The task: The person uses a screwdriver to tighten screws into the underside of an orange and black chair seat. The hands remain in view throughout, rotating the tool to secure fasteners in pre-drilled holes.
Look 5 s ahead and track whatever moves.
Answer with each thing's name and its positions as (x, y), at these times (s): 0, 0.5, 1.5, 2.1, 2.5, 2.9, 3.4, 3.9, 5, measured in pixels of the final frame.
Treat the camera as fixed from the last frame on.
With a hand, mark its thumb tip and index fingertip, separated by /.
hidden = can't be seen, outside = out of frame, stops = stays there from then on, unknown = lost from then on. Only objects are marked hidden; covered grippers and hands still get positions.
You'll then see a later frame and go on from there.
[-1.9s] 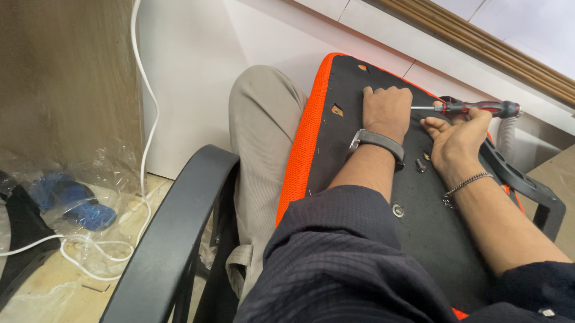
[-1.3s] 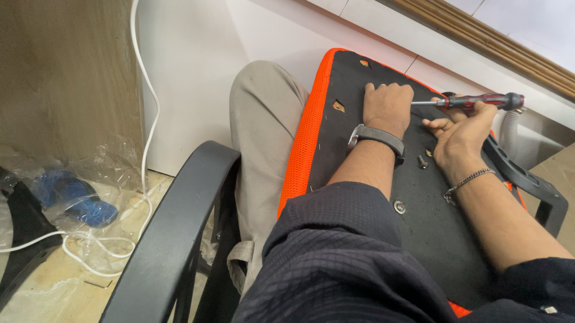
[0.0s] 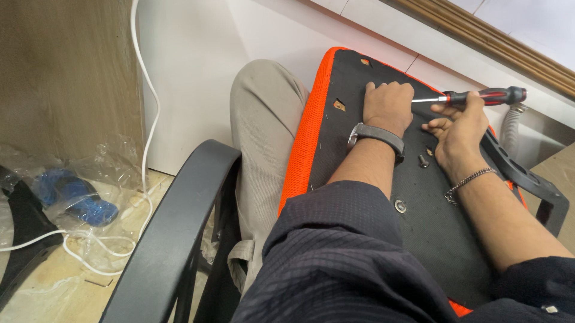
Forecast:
red and black screwdriver: (470, 97) (469, 98) (470, 100) (470, 99) (470, 100) (470, 97) (468, 105) (467, 108) (470, 97)
right hand: (478, 93)/(451, 100) (474, 95)/(454, 101) (476, 99)/(451, 107) (478, 95)/(454, 103) (476, 97)/(448, 103) (468, 90)/(451, 104) (473, 105)/(458, 104) (474, 102)/(469, 109) (464, 93)/(471, 97)

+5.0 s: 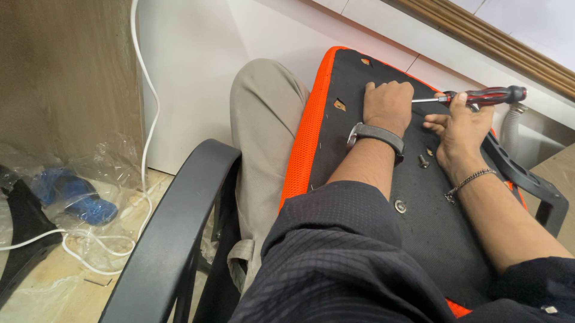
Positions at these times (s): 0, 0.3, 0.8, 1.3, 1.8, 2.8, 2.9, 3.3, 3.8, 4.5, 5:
right hand: (464, 93)/(470, 97) (460, 94)/(456, 101) (470, 103)/(460, 104) (459, 95)/(471, 102) (472, 102)/(464, 104) (474, 103)/(459, 102) (474, 101)/(459, 101) (478, 103)/(460, 103) (471, 105)/(457, 104) (474, 103)/(460, 103) (473, 101)/(467, 104)

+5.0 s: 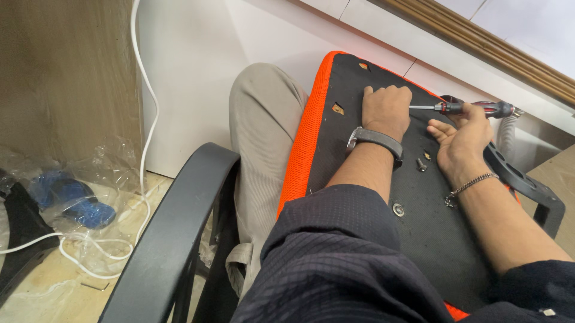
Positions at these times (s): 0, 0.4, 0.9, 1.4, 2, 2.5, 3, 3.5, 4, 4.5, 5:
right hand: (470, 105)/(463, 108) (469, 101)/(465, 108) (467, 102)/(457, 106) (468, 111)/(466, 111) (468, 109)/(456, 110) (468, 109)/(452, 109) (477, 107)/(477, 110) (471, 99)/(481, 104) (462, 109)/(484, 107) (466, 100)/(468, 111) (470, 113)/(456, 108)

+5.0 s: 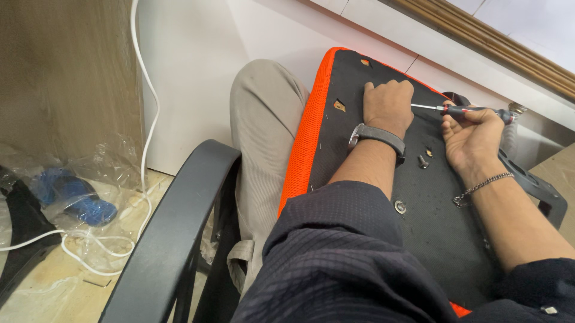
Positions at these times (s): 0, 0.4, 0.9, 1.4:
right hand: (472, 110)/(459, 106) (480, 101)/(464, 107) (481, 101)/(475, 105) (475, 99)/(470, 104)

